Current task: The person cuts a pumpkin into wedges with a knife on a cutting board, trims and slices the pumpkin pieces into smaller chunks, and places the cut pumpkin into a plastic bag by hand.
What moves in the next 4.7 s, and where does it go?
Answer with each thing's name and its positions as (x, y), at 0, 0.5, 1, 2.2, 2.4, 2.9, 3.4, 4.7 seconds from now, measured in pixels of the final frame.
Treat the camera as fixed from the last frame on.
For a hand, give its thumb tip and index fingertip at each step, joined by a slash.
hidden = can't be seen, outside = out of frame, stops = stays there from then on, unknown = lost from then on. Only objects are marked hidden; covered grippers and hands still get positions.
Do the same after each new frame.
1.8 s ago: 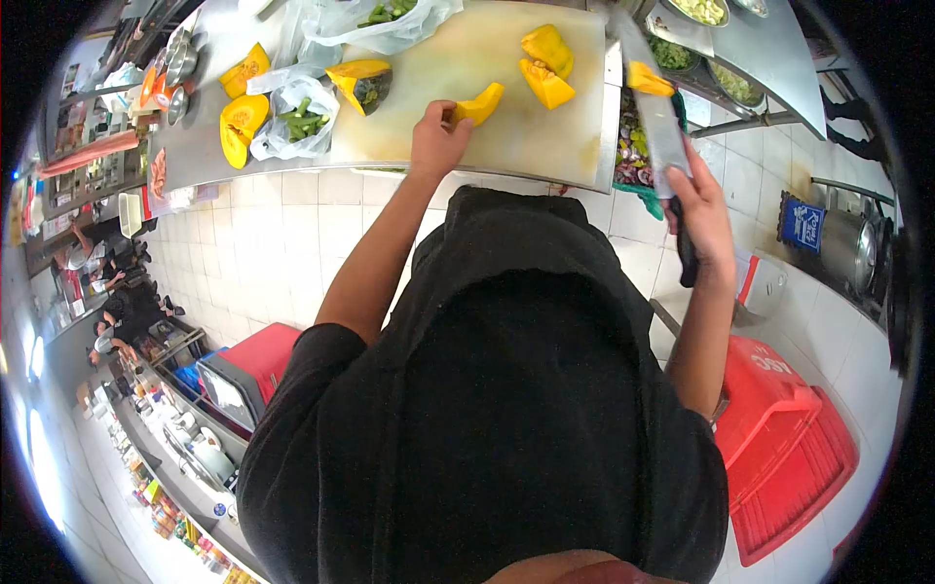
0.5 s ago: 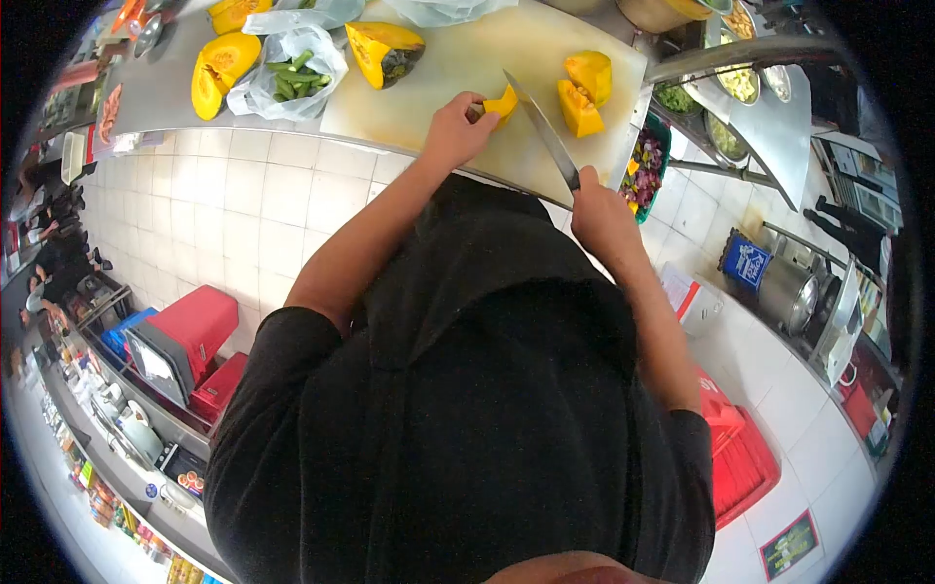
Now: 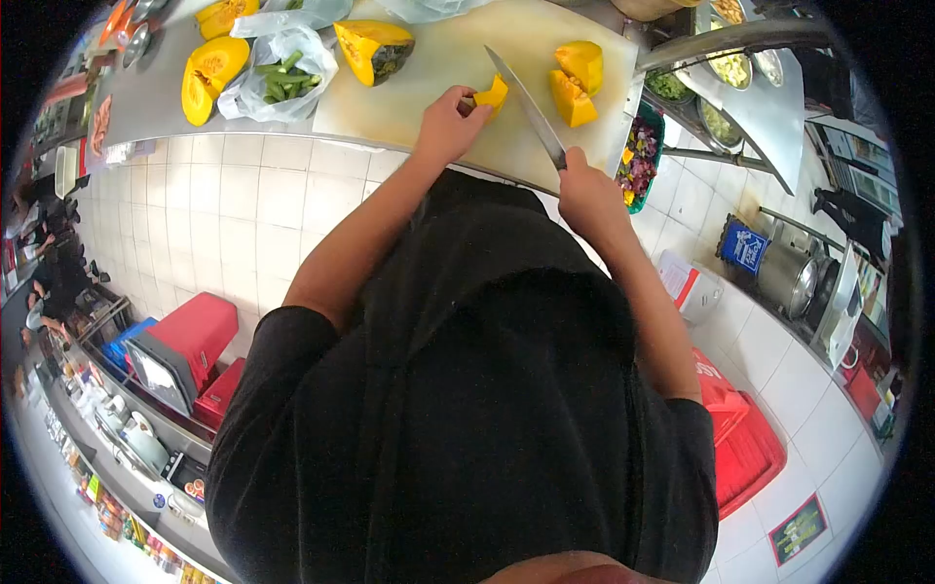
large kitchen knife with black handle: (538, 121) (520, 123) (523, 136) (528, 140) (527, 119) (496, 39) (563, 122) (639, 175)
thin peeled pumpkin slice: (489, 96) (487, 97) (486, 101) (505, 82) (491, 54) outside stops
large clear plastic bag of cut vegetables: (431, 7) (431, 7) (431, 7) (431, 7) (431, 7) (431, 7) outside outside
left hand: (489, 110)/(473, 97) (487, 111)/(473, 98) (483, 109)/(471, 99) (520, 87)/(513, 65) (505, 57)/(495, 39) outside outside outside
right hand: (569, 179)/(574, 170) (545, 168)/(548, 158) (559, 197)/(562, 185) (534, 181)/(536, 179) (536, 161)/(538, 157) (489, 56)/(485, 59) (565, 148)/(560, 145) (628, 217)/(634, 221)

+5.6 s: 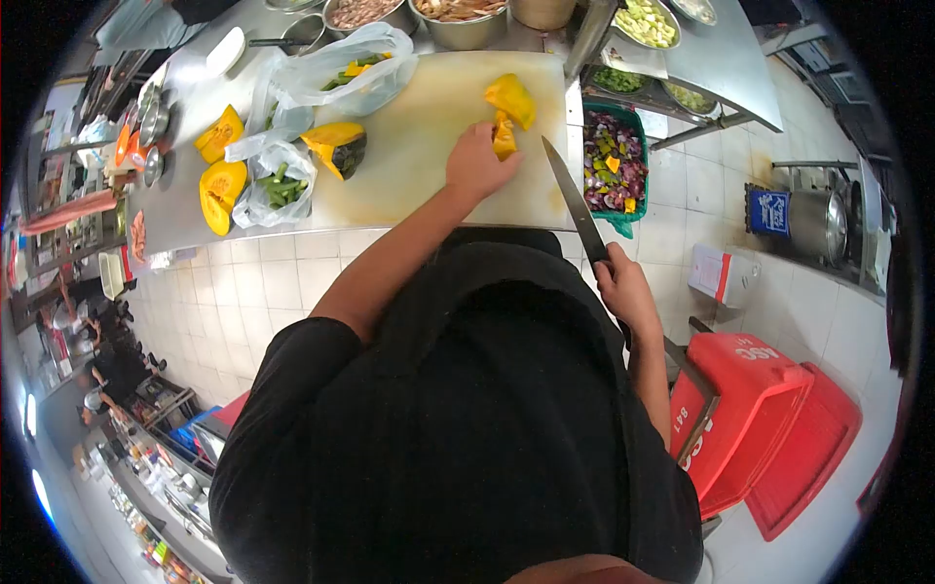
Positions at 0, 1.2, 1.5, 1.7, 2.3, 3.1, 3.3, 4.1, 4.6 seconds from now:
large kitchen knife with black handle: (580, 216) (578, 136) (496, 191) (579, 184) (505, 179) (474, 181) (477, 182) (523, 174) (538, 180)
narrow pumpkin wedge: (503, 137) (447, 185) (439, 185) (442, 180) (461, 155) (461, 153) (463, 152) (466, 154) (472, 154)
broad peeled pumpkin wedge: (511, 99) (532, 67) stops
left hand: (518, 155)/(493, 130) (439, 205)/(431, 181) (431, 207)/(421, 183) (433, 197)/(424, 175) (461, 170)/(448, 152) stops
right hand: (599, 264)/(608, 264) (600, 175)/(608, 175) (524, 221)/(533, 218) (583, 220)/(587, 227) (542, 231)/(534, 198) (533, 244)/(497, 203) (529, 242)/(495, 201) (546, 206)/(539, 165) (555, 206)/(551, 173)

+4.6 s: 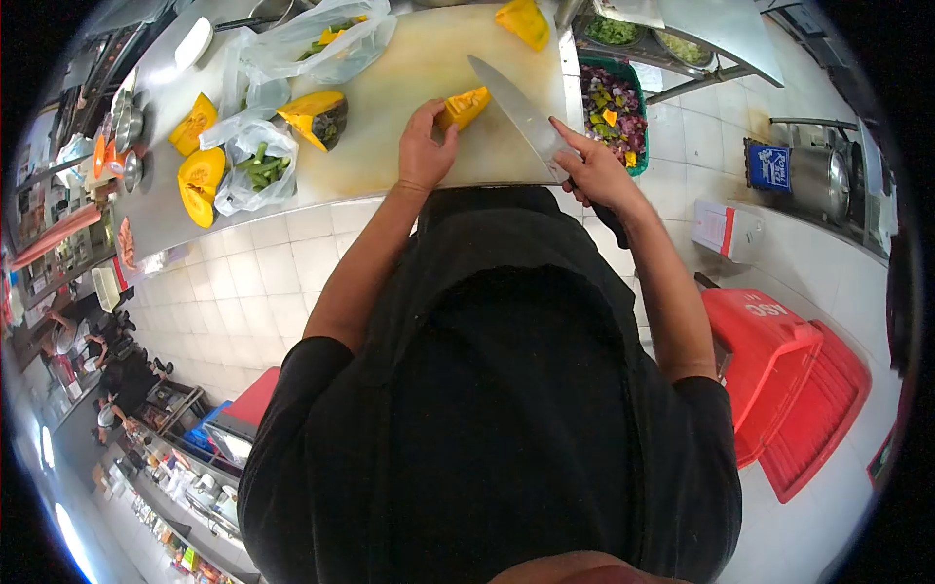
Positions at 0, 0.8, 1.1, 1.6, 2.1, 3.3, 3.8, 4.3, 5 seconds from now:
large kitchen knife with black handle: (538, 131) (527, 131) (509, 129) (508, 128) (502, 127) (662, 133) (534, 108) (498, 105) (483, 108)
narrow pumpkin wedge: (463, 108) (462, 106) (461, 108) (462, 106) (464, 106) (452, 87) (443, 87) stops
left hand: (454, 126)/(442, 106) (455, 125)/(447, 106) (453, 127)/(445, 108) (455, 122)/(446, 105) (454, 124)/(447, 106) (434, 92)/(428, 88) stops
right hand: (559, 158)/(551, 124) (543, 146)/(532, 113) (524, 144)/(513, 112) (518, 139)/(509, 109) (513, 140)/(506, 109) (666, 160)/(673, 149) (573, 148)/(578, 139) (544, 145)/(545, 136) (526, 152)/(530, 145)

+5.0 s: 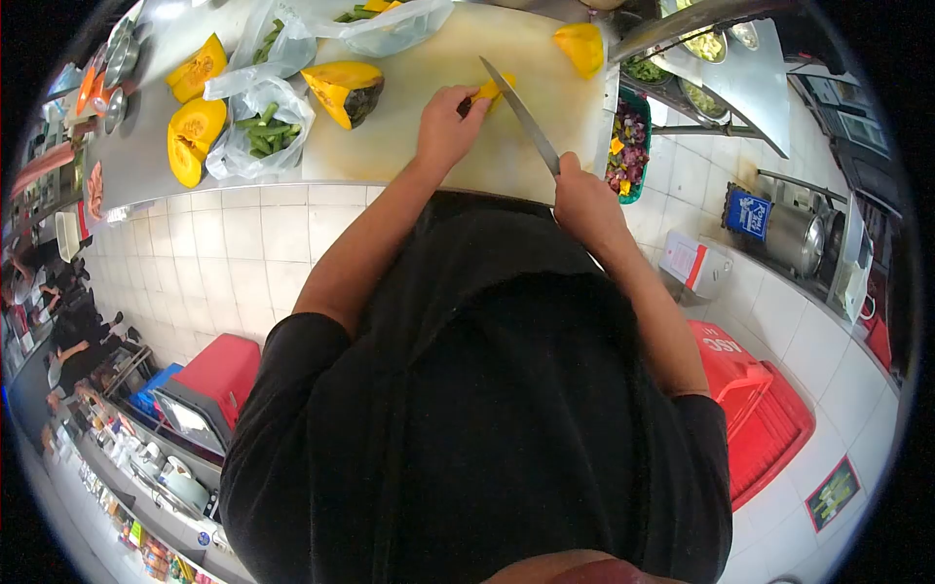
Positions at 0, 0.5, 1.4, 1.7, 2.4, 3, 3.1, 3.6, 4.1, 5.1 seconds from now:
large kitchen knife with black handle: (532, 128) (526, 118) (508, 124) (510, 121) (489, 134) (582, 175) (572, 179) (505, 143) (417, 34) (511, 116)
narrow pumpkin wedge: (491, 89) (485, 97) (481, 98) (465, 111) (462, 111) (468, 105) (491, 91) (518, 102) outside (347, 15)
left hand: (484, 103)/(474, 95) (480, 109)/(473, 93) (479, 110)/(474, 94) (454, 125)/(446, 117) (457, 122)/(450, 124) (488, 101)/(472, 66) (510, 95)/(493, 59) (532, 111)/(524, 82) outside (308, 29)/(282, 11)
right hand: (564, 184)/(568, 177) (548, 166)/(554, 160) (529, 167)/(534, 159) (534, 169)/(538, 162) (515, 174)/(519, 168) (583, 218)/(579, 212) (573, 217)/(571, 213) (501, 169)/(504, 174) (408, 32)/(423, 27) (516, 149)/(522, 155)

